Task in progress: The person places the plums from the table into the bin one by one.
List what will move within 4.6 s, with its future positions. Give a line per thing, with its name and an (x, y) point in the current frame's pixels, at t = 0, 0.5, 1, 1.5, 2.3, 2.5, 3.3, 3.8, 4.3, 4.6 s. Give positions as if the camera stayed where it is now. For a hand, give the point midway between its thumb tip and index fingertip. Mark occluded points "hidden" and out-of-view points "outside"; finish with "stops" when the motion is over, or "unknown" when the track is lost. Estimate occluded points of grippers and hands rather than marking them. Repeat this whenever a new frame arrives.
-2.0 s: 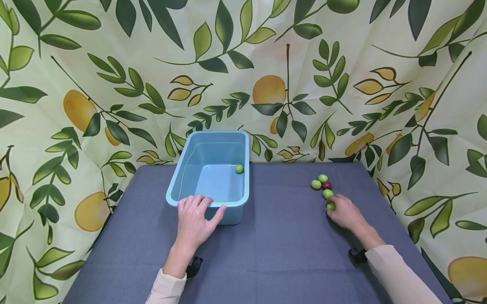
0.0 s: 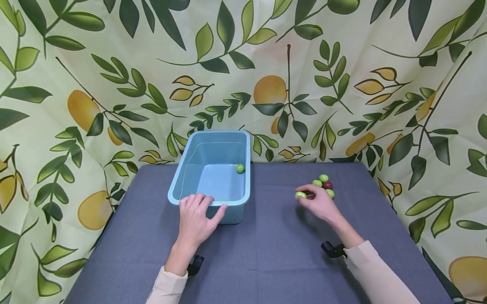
green plum: (301, 196) (293, 190) (283, 180) (276, 174) (256, 169) (250, 169) (238, 170) (235, 173) (233, 199) hidden
right hand: (300, 196) (290, 189) (282, 179) (274, 173) (253, 168) (248, 168) (234, 171) stops

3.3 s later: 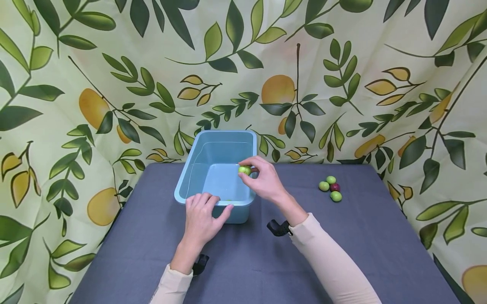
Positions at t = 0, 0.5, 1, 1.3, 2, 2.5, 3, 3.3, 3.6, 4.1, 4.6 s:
green plum: (245, 171) (242, 173) (239, 199) hidden hidden hidden hidden hidden hidden hidden hidden
right hand: (241, 171) (238, 174) (239, 174) (239, 174) (250, 173) (266, 176) (280, 181) (287, 183) (297, 185) (313, 190) (328, 190)

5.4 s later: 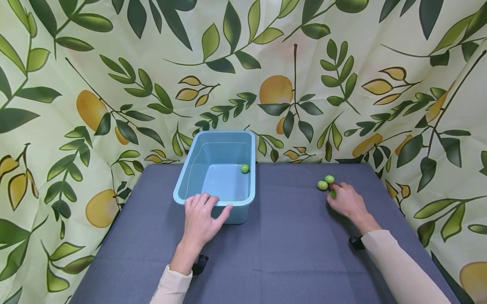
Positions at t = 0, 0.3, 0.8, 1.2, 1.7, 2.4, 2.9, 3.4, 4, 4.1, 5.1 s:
green plum: (333, 194) (333, 195) (333, 198) (332, 198) (327, 198) (316, 197) (309, 195) (302, 194) (292, 192) (289, 191) (273, 178)
right hand: (334, 193) (334, 194) (333, 200) (331, 200) (325, 198) (314, 196) (308, 196) (300, 195) (290, 192) (288, 191) (271, 179)

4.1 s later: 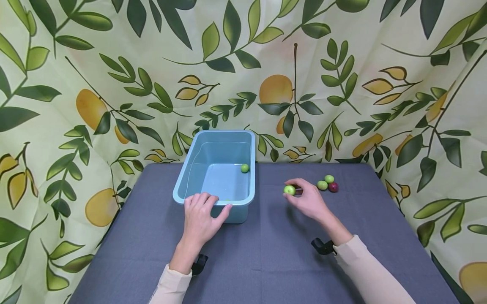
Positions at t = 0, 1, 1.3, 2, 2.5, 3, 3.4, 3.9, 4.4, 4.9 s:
green plum: (289, 191) (273, 177) (267, 175) (253, 171) (248, 170) hidden hidden hidden hidden hidden
right hand: (288, 191) (271, 179) (264, 176) (251, 171) (244, 170) (243, 172) (249, 171) (260, 170) (272, 171) (286, 174)

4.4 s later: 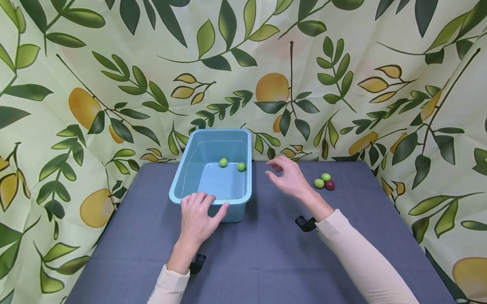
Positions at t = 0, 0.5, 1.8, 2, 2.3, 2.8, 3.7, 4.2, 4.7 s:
green plum: (319, 183) (319, 183) hidden hidden (316, 181) (315, 184) (314, 189) (311, 190) (305, 190)
right hand: (269, 170) (283, 172) (315, 175) (316, 176) (317, 180) (316, 183) (315, 190) (311, 189) (306, 188)

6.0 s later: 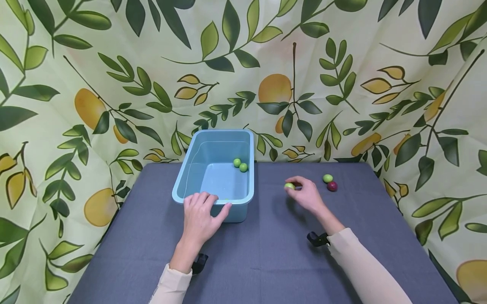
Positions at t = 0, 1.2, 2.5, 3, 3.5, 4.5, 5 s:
green plum: (289, 187) (275, 177) (252, 168) (239, 193) hidden hidden hidden
right hand: (289, 186) (275, 176) (249, 167) (243, 168) (251, 168) (269, 171) (280, 175)

